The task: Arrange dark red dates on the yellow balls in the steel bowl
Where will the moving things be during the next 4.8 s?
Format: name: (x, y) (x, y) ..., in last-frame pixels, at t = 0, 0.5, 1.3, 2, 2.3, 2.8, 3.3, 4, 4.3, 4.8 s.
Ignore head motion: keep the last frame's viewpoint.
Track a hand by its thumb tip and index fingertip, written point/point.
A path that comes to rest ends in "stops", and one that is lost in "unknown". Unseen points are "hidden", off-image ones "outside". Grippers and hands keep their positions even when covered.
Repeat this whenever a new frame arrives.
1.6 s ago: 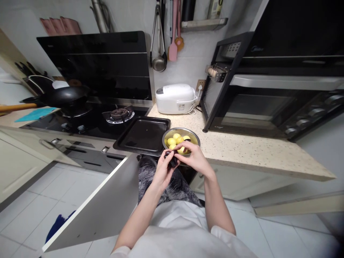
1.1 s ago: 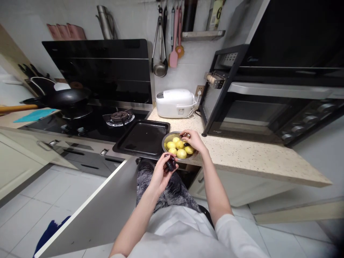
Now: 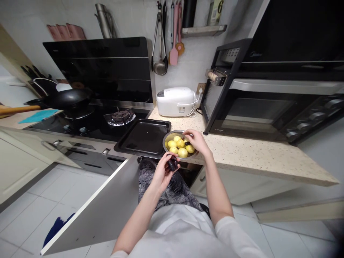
dark red date: hidden hidden hidden hidden hidden hidden (175, 157) (174, 143) stops
left hand: (173, 155)/(174, 156) (171, 153)/(172, 153) (180, 159)/(180, 158) (181, 162)/(182, 161) (181, 162)/(181, 160) (179, 158)/(176, 153) (180, 159)/(177, 151) (177, 158)/(177, 156) (178, 159)/(178, 157) (170, 153)/(168, 152)
right hand: (187, 136)/(182, 136) (172, 158)/(168, 155) (180, 134)/(177, 133) (175, 138)/(174, 142) (177, 136)/(174, 136) (179, 157)/(175, 154) (178, 159)/(174, 157) (177, 144)/(170, 142) (177, 145)/(170, 143) (174, 159)/(171, 158)

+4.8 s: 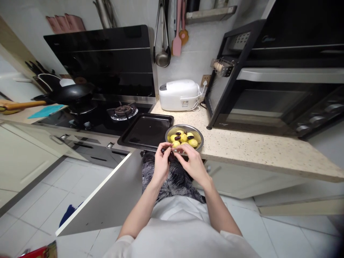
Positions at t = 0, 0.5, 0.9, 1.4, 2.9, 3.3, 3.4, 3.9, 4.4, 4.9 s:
handful of dark red dates: (169, 154) (168, 157) (169, 158) (165, 153) (163, 155) (163, 156) (162, 155) (161, 154) (163, 156) (170, 154)
dark red date: hidden hidden (170, 154) (188, 140) (182, 141) stops
dark red date: hidden hidden hidden hidden hidden hidden hidden (172, 174) (194, 139) (189, 140)
left hand: (172, 147)/(171, 146) (168, 145)/(168, 146) (166, 144)/(171, 149) (165, 144)/(167, 147) (163, 148)/(165, 147) (163, 148)/(165, 147) (163, 147)/(164, 147) (162, 145)/(163, 146) (165, 145)/(165, 148) (179, 151)/(177, 151)
right hand: (176, 153)/(173, 152) (170, 161)/(165, 153) (172, 157)/(170, 153) (189, 143)/(189, 139) (163, 195)/(164, 188) (161, 192)/(163, 185) unknown

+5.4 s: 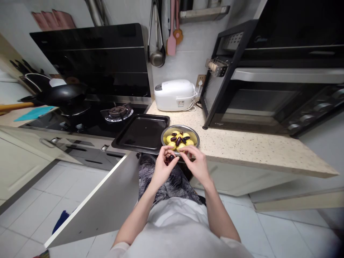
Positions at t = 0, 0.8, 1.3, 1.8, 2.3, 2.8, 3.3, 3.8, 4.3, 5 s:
dark red date: hidden (188, 144) (185, 134) stops
dark red date: hidden hidden hidden hidden hidden hidden hidden (167, 162) (171, 152) (177, 130)
left hand: (179, 157)/(173, 149) (174, 158)/(177, 150) (173, 159)/(180, 154) (172, 159)/(179, 152) (174, 160)/(173, 143) (172, 153)/(173, 147) (167, 152)/(171, 150) (167, 158)/(167, 146) (174, 154)/(169, 148) (178, 131)/(184, 128)
right hand: (181, 151)/(178, 151) (186, 146)/(186, 143) (188, 136)/(182, 133) (188, 136)/(184, 133) (173, 156)/(170, 150) (180, 136)/(180, 136) (173, 135)/(174, 136) (173, 153)/(171, 153) (174, 156)/(174, 154) (197, 150)/(195, 150)

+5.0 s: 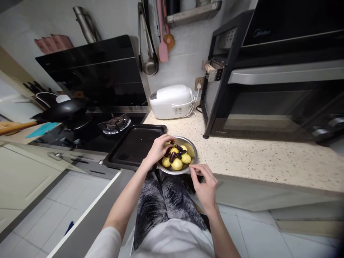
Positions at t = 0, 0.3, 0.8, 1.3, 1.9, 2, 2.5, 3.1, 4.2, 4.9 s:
left hand: (172, 144)/(178, 141) (172, 147)/(179, 144) (170, 147)/(178, 146) (169, 145)/(175, 143) (157, 160)/(161, 156) (153, 161)/(157, 157) (152, 164)/(157, 160) (153, 166)/(159, 163) (152, 166)/(158, 162) (156, 168)/(162, 163)
right hand: (192, 168)/(189, 169) (193, 170)/(190, 170) (195, 173)/(190, 175) (195, 173)/(190, 175) (193, 165)/(190, 166) (193, 155)/(190, 155) (179, 144)/(177, 144) (179, 147)/(175, 145) (183, 144)/(179, 145) (183, 144)/(178, 147)

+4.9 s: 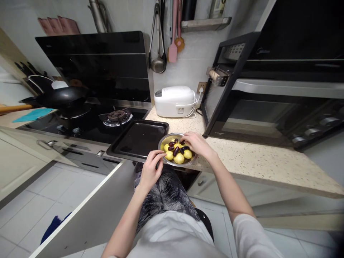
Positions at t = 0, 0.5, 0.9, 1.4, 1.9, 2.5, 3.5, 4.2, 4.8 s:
left hand: (162, 159)/(167, 155) (162, 160)/(168, 156) (163, 161)/(169, 157) (164, 161)/(170, 158) (163, 161)/(169, 158) (165, 162)/(171, 159) (165, 162)/(172, 159) (184, 158)/(187, 141) (185, 155)/(187, 147)
right hand: (185, 141)/(181, 143) (183, 142)/(179, 141) (184, 142)/(179, 140) (185, 137)/(181, 138) (183, 141)/(180, 142) (185, 145)/(184, 145) (198, 146)/(195, 144) (197, 148)/(191, 143) (198, 147)/(191, 143)

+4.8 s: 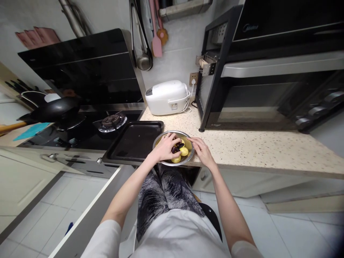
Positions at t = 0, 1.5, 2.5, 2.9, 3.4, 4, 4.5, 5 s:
yellow ball: hidden (151, 136) (132, 145) (126, 149) (124, 150) (130, 149) (138, 146) (148, 147)
small bunch of dark red dates: (177, 147) (147, 137) (126, 144) (124, 150) (123, 157) (122, 149) stops
few dark red dates: hidden (174, 148) (172, 146) (173, 147) (158, 142) (123, 139) (129, 139) (129, 139)
left hand: (181, 153)/(182, 144) (154, 129)/(156, 130) (133, 146)/(132, 143) (133, 150)/(131, 144) (122, 146)/(123, 145) (121, 149)/(125, 146) (133, 152)/(135, 145) (148, 145)/(151, 140)
right hand: (193, 143)/(186, 139) (178, 146)/(175, 145) (175, 148)/(172, 149) (176, 148)/(173, 151) (160, 144)/(157, 143) (124, 144)/(125, 139) (144, 137)/(140, 132) (180, 143)/(190, 147)

